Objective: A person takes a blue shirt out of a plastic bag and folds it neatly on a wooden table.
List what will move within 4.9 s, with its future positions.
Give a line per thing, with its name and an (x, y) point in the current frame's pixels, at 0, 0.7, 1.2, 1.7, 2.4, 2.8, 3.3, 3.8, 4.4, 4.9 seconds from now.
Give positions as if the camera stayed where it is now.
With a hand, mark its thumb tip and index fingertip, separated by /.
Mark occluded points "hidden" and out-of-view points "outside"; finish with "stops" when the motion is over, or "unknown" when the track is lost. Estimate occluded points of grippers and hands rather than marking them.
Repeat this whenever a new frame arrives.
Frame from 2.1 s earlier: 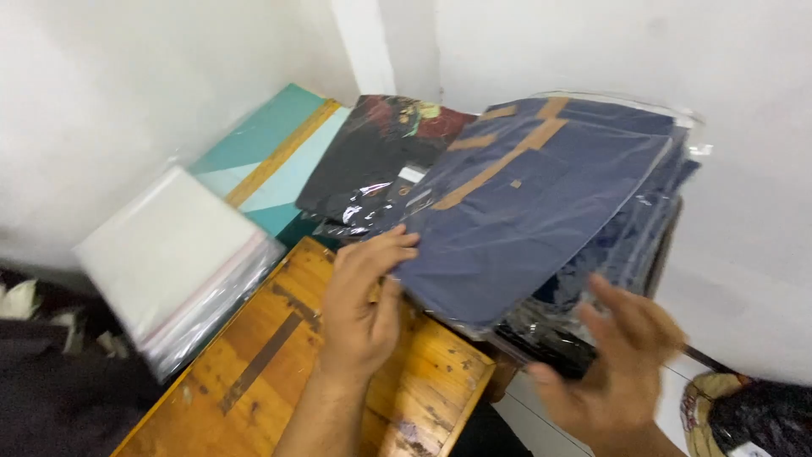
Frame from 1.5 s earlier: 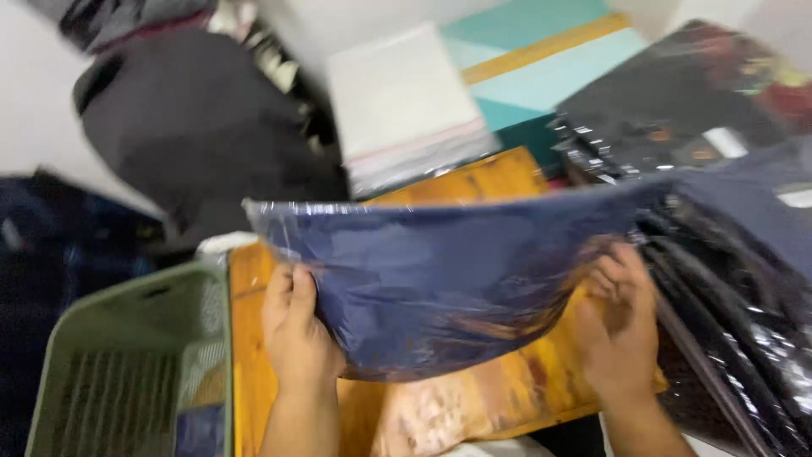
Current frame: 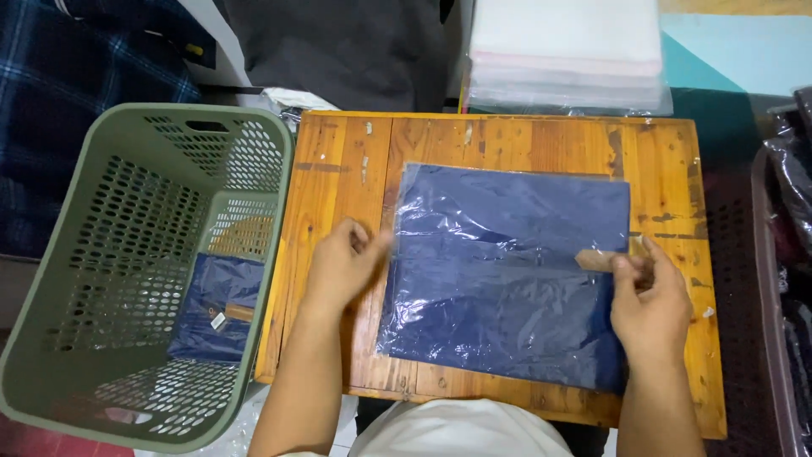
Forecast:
navy blue shirt with tan trim: (507, 273) (509, 272) (509, 272) (509, 272) (509, 272) (509, 272) (505, 281) (504, 279) (456, 246) (455, 241)
clear plastic bag: (507, 273) (512, 268) (510, 271) (508, 274) (504, 273) (501, 274) (500, 282) (512, 277) (559, 266) (526, 260)
left hand: (393, 234)/(369, 250) (358, 298)/(340, 316) (416, 211)/(399, 197) (385, 191)/(384, 206) (378, 253)/(387, 258) (373, 254)/(383, 251) (432, 269)/(409, 244) (426, 265)/(403, 207) (376, 226)/(358, 180) (393, 248)/(390, 205)
right hand: (623, 260)/(646, 238) (510, 325)/(529, 273) (503, 334)/(524, 281) (504, 336)/(514, 285) (505, 332)/(516, 281) (611, 294)/(642, 270) (623, 283)/(631, 282) (635, 283)/(634, 284) (705, 276)/(712, 267) (609, 276)/(611, 269)

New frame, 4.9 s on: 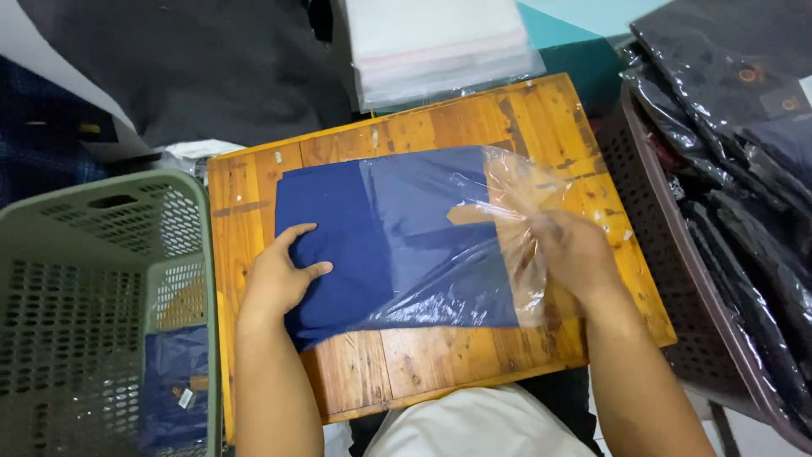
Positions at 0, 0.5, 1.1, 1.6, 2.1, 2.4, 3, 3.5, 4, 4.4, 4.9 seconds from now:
clear plastic bag: (463, 239) (623, 216) (386, 340) outside outside outside outside hidden hidden hidden hidden
left hand: (328, 266)/(314, 226) (334, 267)/(308, 223) (419, 285)/(443, 274) outside/(325, 424) outside outside outside (329, 438)/(284, 435) (310, 441)/(313, 427) (331, 440)/(308, 449) unknown
right hand: (534, 230)/(536, 224) (726, 202)/(711, 178) (416, 322)/(396, 317) outside/(297, 418) outside outside/(277, 456) outside outside outside (409, 305)/(402, 280) (427, 326)/(423, 254)

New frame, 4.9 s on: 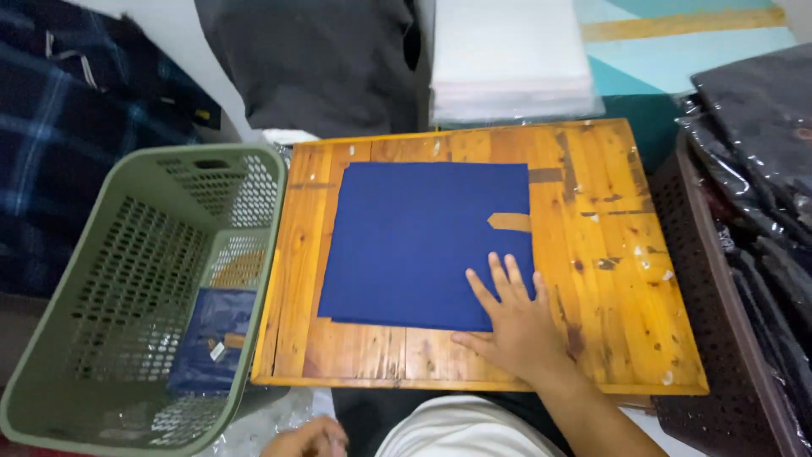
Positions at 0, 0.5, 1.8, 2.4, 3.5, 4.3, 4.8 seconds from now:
navy blue shirt with tan trim: (429, 245) (448, 250) (508, 256) (486, 253) (486, 246) (494, 264) (491, 266)
right hand: (453, 338)/(468, 271) (489, 316)/(492, 277) (616, 235)/(627, 198) (649, 248)/(665, 210) (515, 295)/(531, 240) (525, 334)/(544, 267) (429, 326)/(414, 261)

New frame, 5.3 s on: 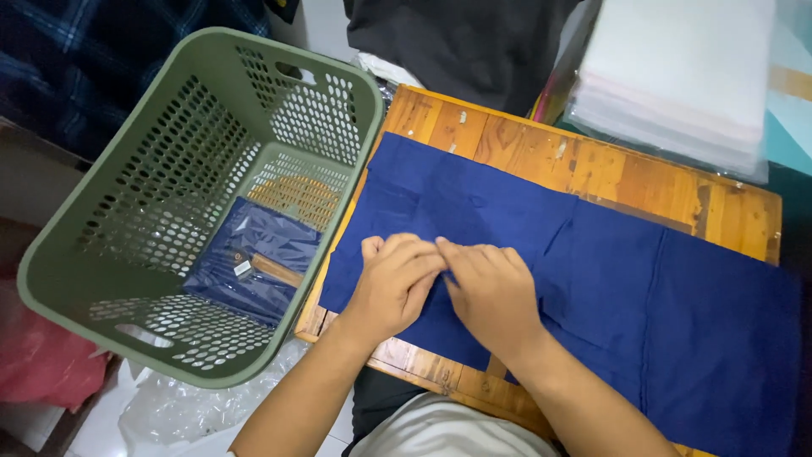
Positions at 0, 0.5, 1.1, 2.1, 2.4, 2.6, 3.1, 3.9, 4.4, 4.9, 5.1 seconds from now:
navy blue shirt with tan trim: (558, 292) (560, 290) (557, 278) (562, 296) (562, 297) (563, 296) (562, 292) (557, 292) (536, 276) (511, 272) (498, 266)
left hand: (432, 267)/(446, 262) (442, 247)/(429, 211) (387, 195)/(378, 161) (426, 192)/(422, 162) (402, 181)/(376, 166) (395, 169)/(376, 165) (488, 217)/(475, 186) (518, 299)/(545, 283) (506, 299)/(510, 256) (629, 241)/(605, 213) (593, 220)/(585, 209)
right hand: (450, 267)/(443, 242) (494, 223)/(490, 209) (443, 310)/(431, 288) (543, 245)/(557, 230) (537, 216)/(551, 192) (529, 229)/(537, 199) (616, 262)/(661, 230) (664, 325)/(669, 318) (655, 321)/(654, 303) (663, 346)/(696, 326) (640, 333)/(678, 312)

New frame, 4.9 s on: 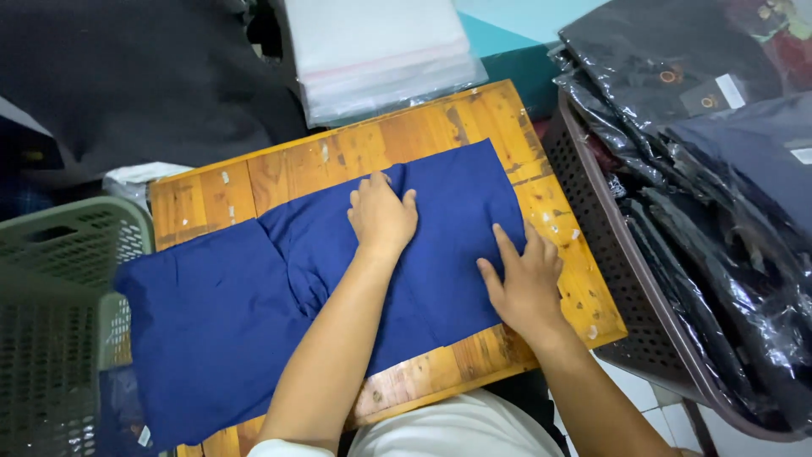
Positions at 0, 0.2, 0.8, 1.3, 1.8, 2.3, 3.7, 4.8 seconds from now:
navy blue shirt with tan trim: (336, 286) (323, 289) (297, 291) (359, 273) (367, 275) (355, 284) (368, 272) (365, 284)
left hand: (411, 195)/(384, 183) (380, 194)/(370, 189) (370, 172)/(366, 164) (455, 235)/(439, 203) (405, 305)/(400, 265) (357, 335)/(338, 282) (354, 295)/(364, 277) (308, 351)/(321, 317)
right hand: (482, 261)/(496, 228) (458, 264)/(476, 228) (411, 272)/(447, 210) (560, 186)/(571, 178) (519, 254)/(533, 219) (551, 244)/(559, 214) (445, 313)/(448, 247) (548, 273)/(509, 248)

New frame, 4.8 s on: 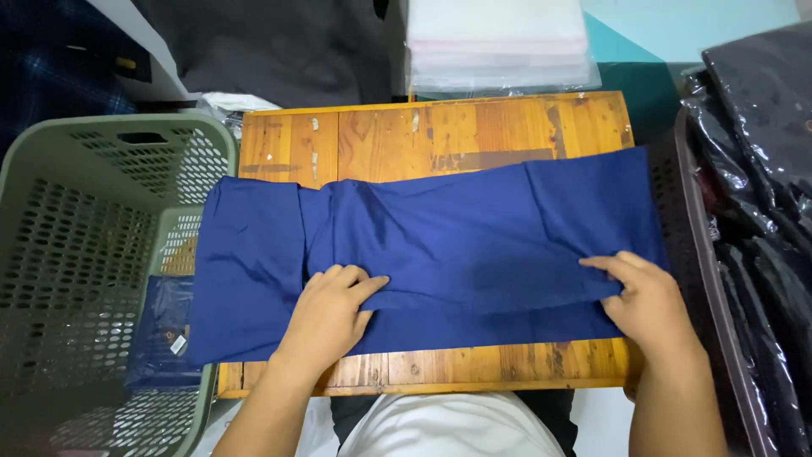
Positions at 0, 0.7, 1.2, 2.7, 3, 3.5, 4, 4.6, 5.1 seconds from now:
left hand: (365, 306)/(384, 278) (460, 237)/(452, 198) (476, 185)/(469, 175) (321, 223)/(281, 184) (306, 202)/(283, 170) (296, 167)/(297, 175) (377, 183)/(376, 165) (414, 220)/(404, 180) (387, 223)/(377, 183)
right hand: (620, 296)/(584, 261) (607, 206)/(622, 185) (627, 190)/(647, 163) (531, 168)/(530, 154) (547, 165)/(551, 163) (554, 155)/(576, 164) (452, 185)/(450, 162) (429, 204)/(441, 164) (414, 209)/(418, 174)

